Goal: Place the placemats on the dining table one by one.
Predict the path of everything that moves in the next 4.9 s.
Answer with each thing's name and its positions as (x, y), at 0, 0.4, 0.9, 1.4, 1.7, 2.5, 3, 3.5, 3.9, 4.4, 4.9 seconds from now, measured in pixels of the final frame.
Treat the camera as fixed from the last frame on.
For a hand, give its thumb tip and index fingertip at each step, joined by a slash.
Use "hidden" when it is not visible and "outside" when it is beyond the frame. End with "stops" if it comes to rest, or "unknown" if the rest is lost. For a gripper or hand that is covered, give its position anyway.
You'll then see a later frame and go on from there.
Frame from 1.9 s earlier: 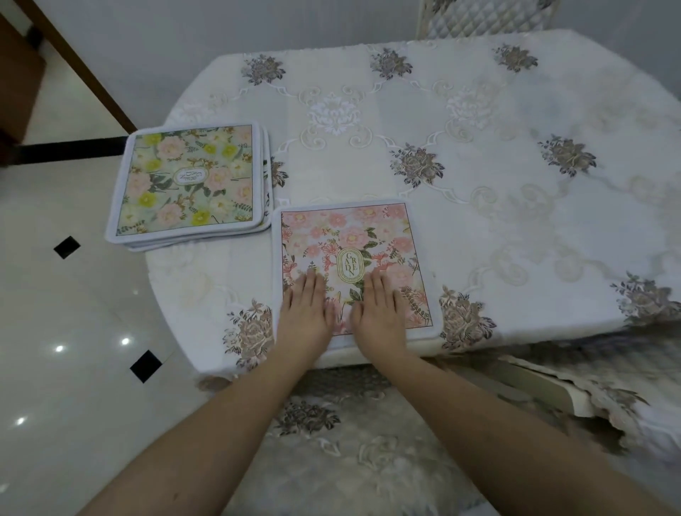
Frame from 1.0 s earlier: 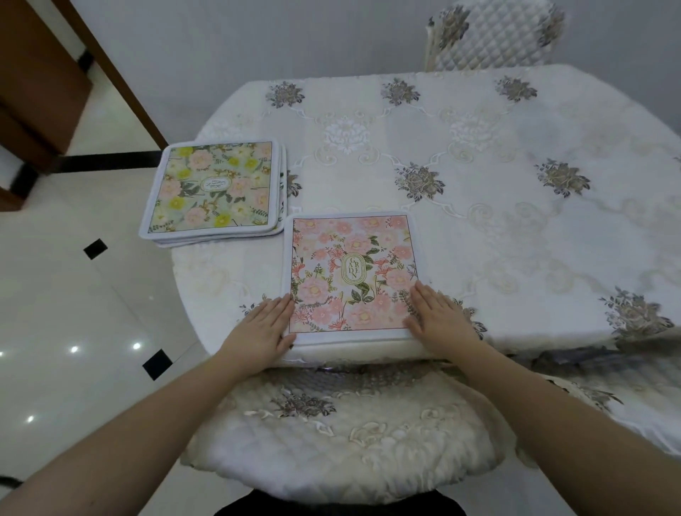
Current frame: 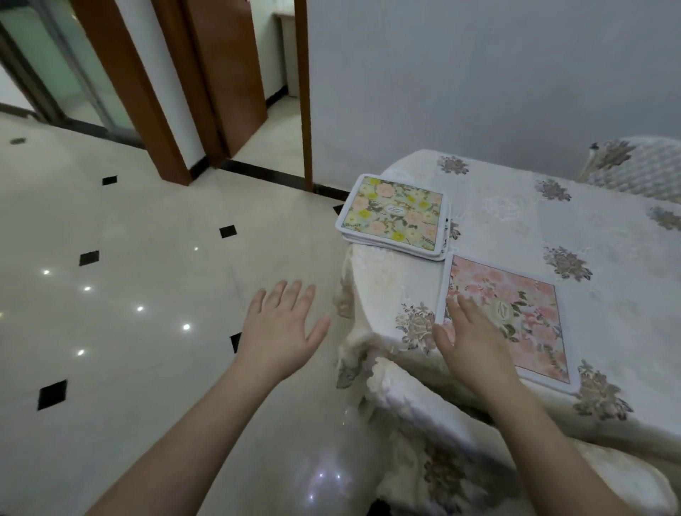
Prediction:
left hand: (325, 316)/(310, 282) (165, 353)/(169, 305) (117, 324)/(134, 289) (186, 228)/(186, 214) (188, 196)/(185, 185) (166, 121)/(185, 120) (259, 96)/(269, 95) (332, 112)/(341, 113) (358, 122)/(370, 124) (380, 163)/(396, 169) (386, 184)/(401, 192)
right hand: (434, 322)/(448, 294) (309, 326)/(328, 282) (239, 303)/(251, 258) (252, 240)/(263, 223) (246, 214)/(253, 202) (228, 152)/(241, 146) (305, 134)/(316, 133) (348, 136)/(362, 138) (368, 142)/(384, 150) (375, 182)/(391, 197) (376, 209)/(391, 228)

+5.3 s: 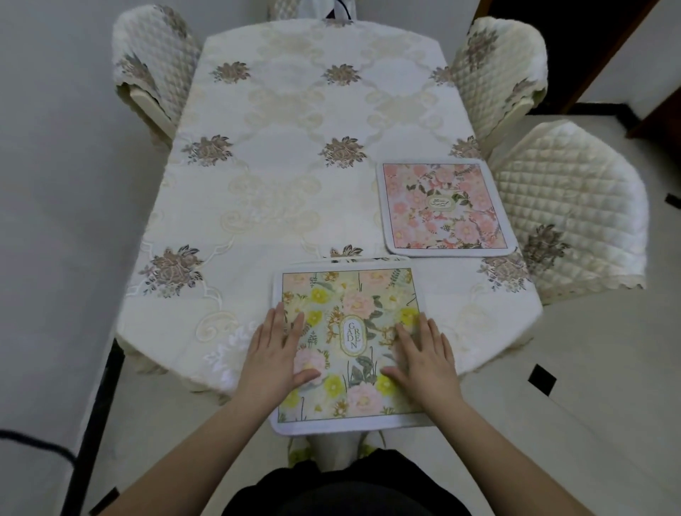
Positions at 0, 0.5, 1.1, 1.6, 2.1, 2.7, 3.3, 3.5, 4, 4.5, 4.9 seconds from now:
green and yellow floral placemat: (352, 335) (353, 335) (357, 340) (369, 317) (322, 334) outside outside outside outside outside outside
left hand: (319, 372)/(296, 320) (312, 362)/(287, 311) (294, 346)/(270, 312) (295, 318)/(280, 285) (233, 369)/(204, 336) outside outside outside outside outside outside
right hand: (380, 362)/(400, 320) (380, 361)/(409, 315) (414, 339)/(423, 313) (439, 319)/(453, 286) (396, 312)/(402, 268) (92, 436)/(75, 381) outside outside outside outside (12, 229)/(17, 190)

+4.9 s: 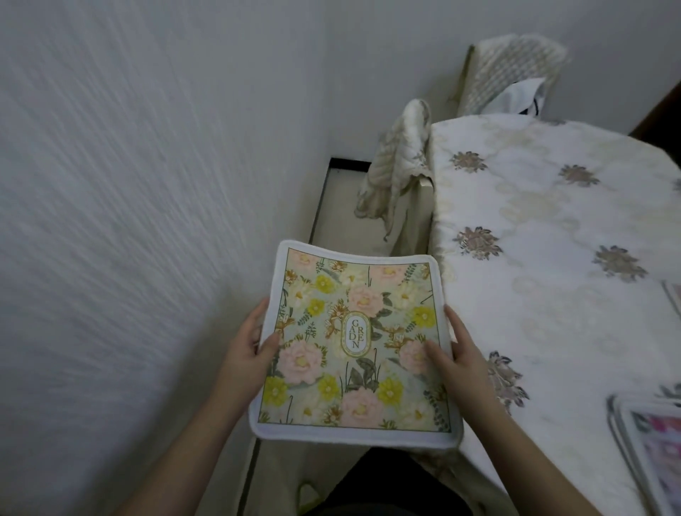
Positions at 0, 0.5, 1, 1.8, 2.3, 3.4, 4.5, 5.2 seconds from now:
green and yellow floral placemat: (355, 335) (445, 298) (492, 299) (504, 299) (510, 310) (511, 318) stops
left hand: (280, 336)/(271, 300) (390, 269)/(391, 241) (452, 253)/(461, 233) (489, 248)/(510, 239) (504, 258)/(526, 251) (518, 256)/(530, 258) (550, 307)/(576, 309) (549, 276)/(572, 273)
right hand: (426, 339)/(445, 302) (507, 325)/(534, 305) (541, 344)/(575, 337) (522, 346)/(551, 370) (530, 371)/(545, 376) (534, 363)/(556, 377) (569, 340)/(602, 358) (569, 353)/(599, 370)

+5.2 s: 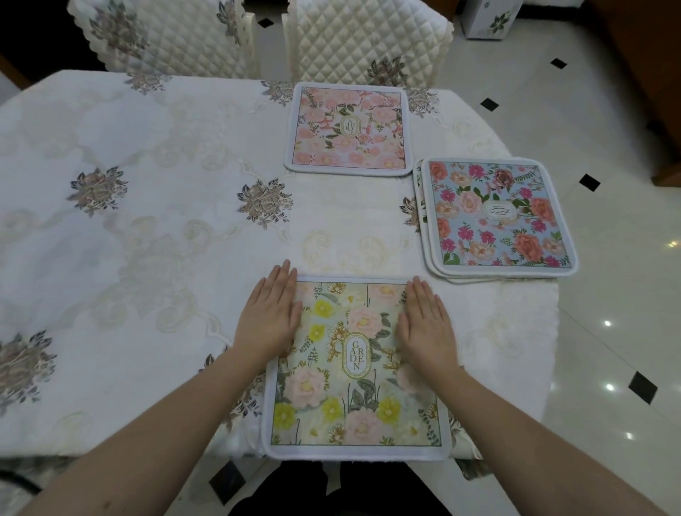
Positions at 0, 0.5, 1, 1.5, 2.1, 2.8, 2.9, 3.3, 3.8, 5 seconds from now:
left hand: (297, 298)/(289, 267) (337, 340)/(334, 307) (302, 351)/(300, 314) (317, 382)/(315, 345) (330, 419)/(328, 377) (310, 387)/(288, 356) (348, 375)/(325, 340) (464, 366)/(453, 306) (554, 362)/(533, 300) outside
right hand: (404, 311)/(413, 282) (361, 336)/(366, 305) (412, 348)/(421, 315) (357, 391)/(368, 352) (362, 411)/(368, 375) (444, 438)/(448, 385) (458, 414)/(465, 373) (560, 416)/(560, 359) (671, 456)/outside outside

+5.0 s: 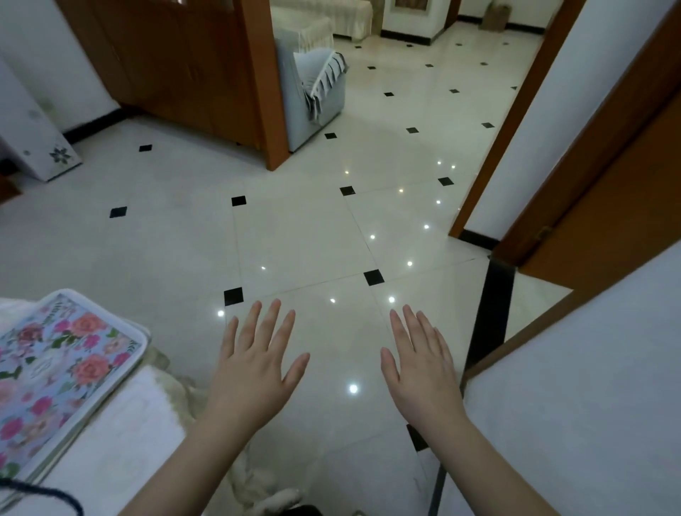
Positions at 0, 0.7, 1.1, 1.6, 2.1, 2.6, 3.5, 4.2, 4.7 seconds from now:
blue placemat with pink roses: (38, 372) (38, 372) (38, 372) (38, 372) (38, 372) (38, 372) (44, 366) (37, 356) outside
left hand: (304, 347)/(285, 318) (263, 244)/(248, 229) (258, 222)/(242, 213) (184, 212)/(157, 215) (53, 265)/(15, 277) (1, 364)/outside (61, 351)/(64, 422) (63, 370)/(35, 420) (33, 382)/outside
right hand: (387, 347)/(395, 314) (329, 239)/(333, 218) (307, 200)/(306, 183) (247, 173)/(237, 161) (115, 199)/(97, 191) (6, 276)/outside (41, 338)/outside outside outside

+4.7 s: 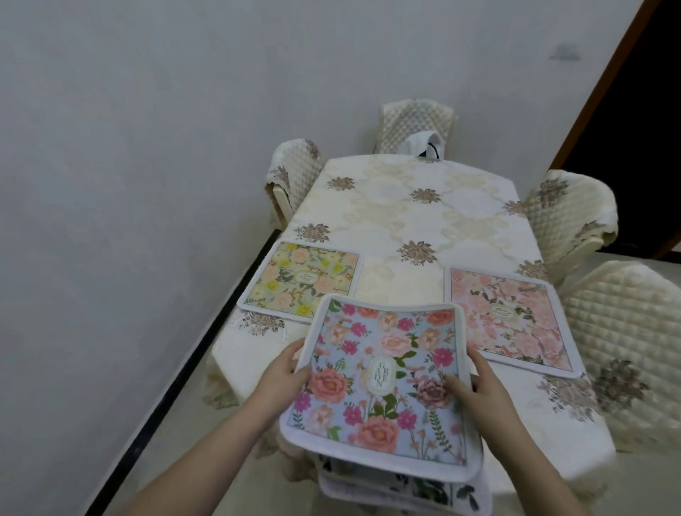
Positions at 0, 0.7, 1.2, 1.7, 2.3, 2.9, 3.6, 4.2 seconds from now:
blue placemat with pink roses: (381, 376) (316, 271) (112, 261) outside outside outside (51, 110) (173, 86)
left hand: (315, 366)/(313, 338) (219, 255)/(212, 223) outside outside outside outside outside (114, 71)/(120, 58)
right hand: (443, 373)/(456, 343) (405, 246)/(413, 213) unknown

